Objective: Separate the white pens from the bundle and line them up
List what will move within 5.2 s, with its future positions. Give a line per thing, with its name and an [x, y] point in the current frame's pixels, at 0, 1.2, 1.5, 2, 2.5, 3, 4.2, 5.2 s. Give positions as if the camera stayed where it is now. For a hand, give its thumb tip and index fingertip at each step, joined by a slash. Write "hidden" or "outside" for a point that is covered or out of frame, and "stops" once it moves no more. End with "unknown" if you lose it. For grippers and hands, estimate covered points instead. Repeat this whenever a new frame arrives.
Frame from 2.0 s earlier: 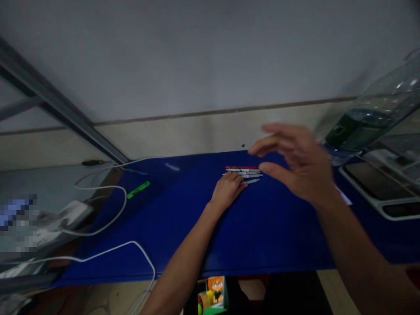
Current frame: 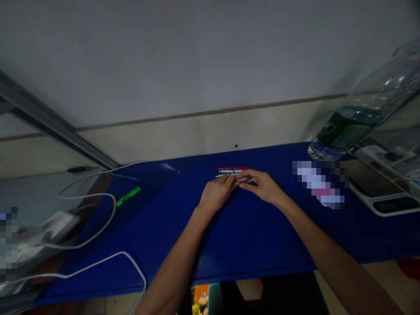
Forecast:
left hand: [237, 185]/[234, 181] [239, 184]/[234, 181] [237, 181]/[228, 183] [229, 174]/[223, 180] [236, 182]/[235, 178] [239, 185]/[237, 182] [228, 174]/[229, 179] [224, 172]/[226, 178]
right hand: [240, 184]/[237, 178] [242, 177]/[239, 176] [247, 172]/[243, 171] [243, 181]/[241, 174] [244, 174]/[239, 180] [242, 178]/[245, 186] [250, 170]/[251, 175] [247, 171]/[248, 174]

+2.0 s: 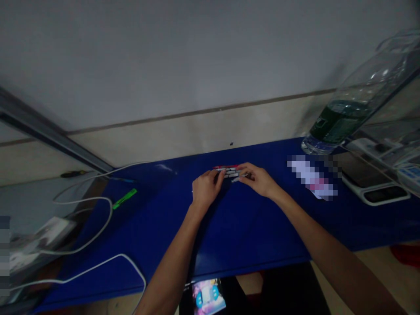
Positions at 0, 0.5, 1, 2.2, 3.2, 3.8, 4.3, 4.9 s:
left hand: [224, 172]/[219, 178] [232, 179]/[231, 176] [235, 182]/[233, 180] [223, 172]/[225, 177] [219, 170]/[222, 176] [219, 170]/[220, 173] [222, 172]/[223, 173] [215, 168]/[218, 172]
right hand: [239, 178]/[237, 171] [240, 172]/[235, 178] [238, 176]/[241, 183] [245, 167]/[246, 172] [242, 168]/[243, 171] [242, 166]/[244, 174] [247, 163]/[249, 170] [240, 167]/[245, 182]

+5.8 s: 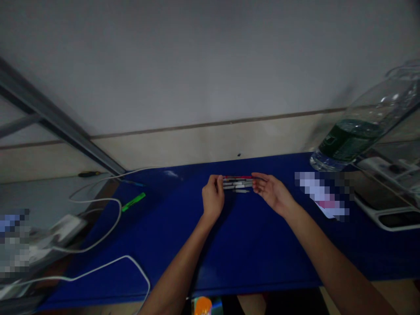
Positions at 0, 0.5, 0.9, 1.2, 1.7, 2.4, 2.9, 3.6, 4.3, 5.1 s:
thin black pen refill: [239, 179] [239, 179] [243, 179] [241, 179] [245, 179] [251, 186] [252, 187] [244, 184] [235, 180] [236, 179]
left hand: [221, 177]/[222, 182] [223, 177]/[224, 182] [223, 177]/[225, 183] [223, 177]/[225, 183] [230, 180]/[228, 185] [245, 195]/[241, 194] [251, 198]/[246, 196] [244, 193]/[242, 183] [228, 180]/[228, 177] [230, 183]/[231, 178]
right hand: [262, 175]/[254, 175] [256, 181]/[256, 169] [258, 177]/[258, 170] [256, 178]/[256, 174] [258, 176]/[260, 172] [265, 171]/[257, 169] [262, 173]/[251, 171] [243, 186]/[236, 179] [241, 194]/[236, 186] [245, 193]/[243, 189]

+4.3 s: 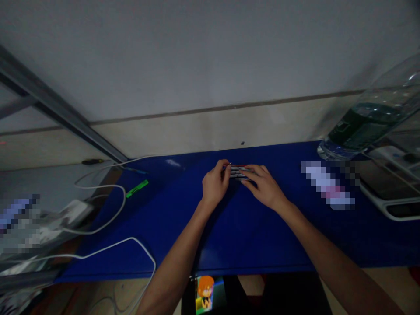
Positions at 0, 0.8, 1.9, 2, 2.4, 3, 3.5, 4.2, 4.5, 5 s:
grey pen grip section: hidden hidden [263, 166] [262, 166] [260, 167] [257, 169] [254, 173] hidden hidden hidden
left hand: [230, 168]/[230, 165] [232, 170]/[233, 166] [242, 180]/[248, 170] [242, 180]/[249, 171] [244, 181]/[251, 171] [245, 178]/[249, 172] [250, 183]/[246, 181] [245, 178]/[247, 177] [246, 181]/[246, 177] [249, 186]/[246, 175]
right hand: [243, 181]/[238, 173] [247, 181]/[245, 177] [257, 166]/[257, 164] [257, 166]/[257, 164] [255, 167]/[254, 166] [251, 170]/[251, 170] [246, 175]/[248, 177] [252, 172]/[250, 171] [251, 173]/[250, 173] [248, 173]/[250, 179]

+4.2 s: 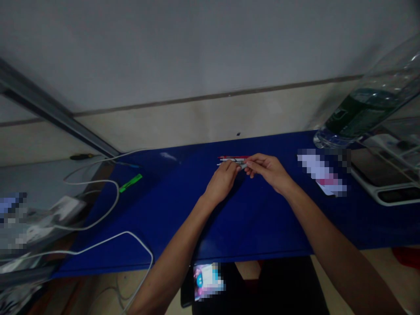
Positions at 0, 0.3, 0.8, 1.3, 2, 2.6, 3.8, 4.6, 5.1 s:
white click pen: [241, 165] [241, 167] [241, 169] [240, 166] [243, 170] [242, 168] [226, 168] [260, 161] [265, 163]
left hand: [240, 169]/[242, 169] [241, 173]/[241, 168] [244, 177]/[241, 167] [240, 171]/[238, 172] [246, 176]/[245, 171] [245, 175]/[244, 174] [224, 154]/[225, 157] [256, 180]/[249, 181] [244, 169]/[245, 175]
right hand: [246, 164]/[245, 163] [246, 164]/[245, 165] [243, 165]/[246, 171] [242, 166]/[242, 172] [243, 165]/[245, 175] [242, 164]/[245, 175] [237, 170]/[236, 173] [270, 143]/[260, 148] [287, 139]/[281, 159]

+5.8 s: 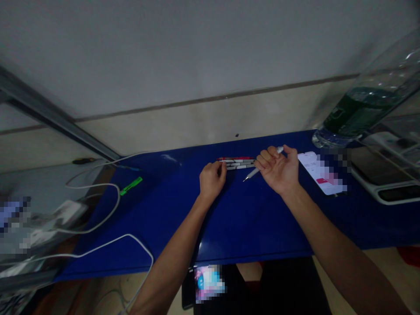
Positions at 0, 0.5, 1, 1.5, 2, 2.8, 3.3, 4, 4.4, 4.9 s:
white click pen: [263, 164] [262, 165] [264, 165] [262, 165] [263, 165] [264, 164] [262, 165] [266, 166] [263, 169] [258, 172]
left hand: [225, 163]/[225, 171] [227, 164]/[225, 172] [227, 165]/[226, 172] [228, 165]/[226, 172] [228, 165]/[226, 172] [228, 165]/[226, 173] [228, 166]/[226, 173] [229, 166]/[227, 172] [239, 171]/[240, 169] [245, 181]/[243, 175]
right hand: [286, 142]/[279, 160] [285, 142]/[279, 161] [286, 142]/[280, 161] [284, 142]/[279, 162] [284, 144]/[279, 161] [284, 143]/[280, 161] [282, 144]/[280, 161] [285, 155]/[263, 175] [245, 170]/[238, 169] [243, 173]/[233, 170]

